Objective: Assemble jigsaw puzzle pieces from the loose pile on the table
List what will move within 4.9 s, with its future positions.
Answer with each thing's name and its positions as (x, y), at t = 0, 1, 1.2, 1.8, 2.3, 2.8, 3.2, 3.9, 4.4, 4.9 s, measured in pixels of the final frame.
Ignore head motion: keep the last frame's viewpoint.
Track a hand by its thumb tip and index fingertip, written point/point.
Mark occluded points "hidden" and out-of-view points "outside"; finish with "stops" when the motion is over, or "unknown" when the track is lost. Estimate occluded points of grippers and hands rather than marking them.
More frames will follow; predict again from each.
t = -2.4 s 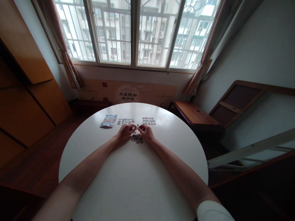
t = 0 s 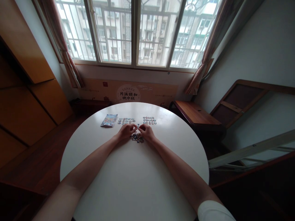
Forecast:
small jigsaw puzzle piece: (137, 127) (137, 127) (137, 127) (137, 127) (137, 127) (137, 127) (137, 127) (134, 122) (131, 121) hidden
left hand: (137, 129)/(137, 129) (136, 129)/(137, 129) (136, 129)/(136, 129) (136, 129)/(137, 128) (136, 129)/(137, 128) (136, 129)/(137, 129) (136, 129)/(137, 128) (134, 123)/(134, 123) (131, 122)/(132, 120) (137, 129)/(140, 127)

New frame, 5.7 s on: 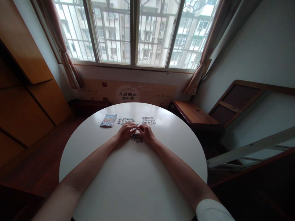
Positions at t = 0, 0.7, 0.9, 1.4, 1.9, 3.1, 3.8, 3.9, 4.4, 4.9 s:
left hand: (136, 130)/(138, 129) (129, 123)/(130, 123) (131, 123)/(132, 123) (131, 125)/(133, 125) (134, 127)/(134, 127) (129, 122)/(131, 119) (131, 127)/(132, 124) (132, 128)/(132, 125) (132, 129)/(133, 127) (133, 129)/(135, 128)
right hand: (139, 129)/(138, 130) (139, 129)/(137, 130) (139, 130)/(137, 130) (139, 130)/(137, 130) (139, 130)/(137, 130) (143, 125)/(141, 124) (142, 130)/(138, 123) (140, 131)/(137, 123) (140, 131)/(136, 125) (140, 131)/(136, 127)

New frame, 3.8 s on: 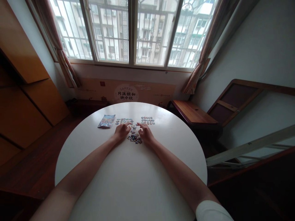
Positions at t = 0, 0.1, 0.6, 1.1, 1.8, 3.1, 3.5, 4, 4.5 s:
left hand: (129, 127)/(131, 124) (130, 128)/(131, 125) (131, 129)/(132, 127) stops
right hand: (140, 130)/(136, 123) (138, 131)/(135, 123) (139, 130)/(135, 125) (139, 131)/(135, 127) (138, 131)/(137, 130) stops

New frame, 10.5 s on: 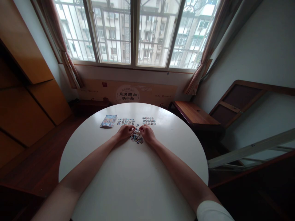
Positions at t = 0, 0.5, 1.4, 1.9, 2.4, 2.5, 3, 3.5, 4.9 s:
small dark jigsaw puzzle piece: (139, 130) (139, 130) (139, 129) (146, 127) stops
right hand: (140, 130)/(139, 130) (140, 130)/(139, 130) (140, 130)/(139, 130) (148, 127)/(148, 128) stops

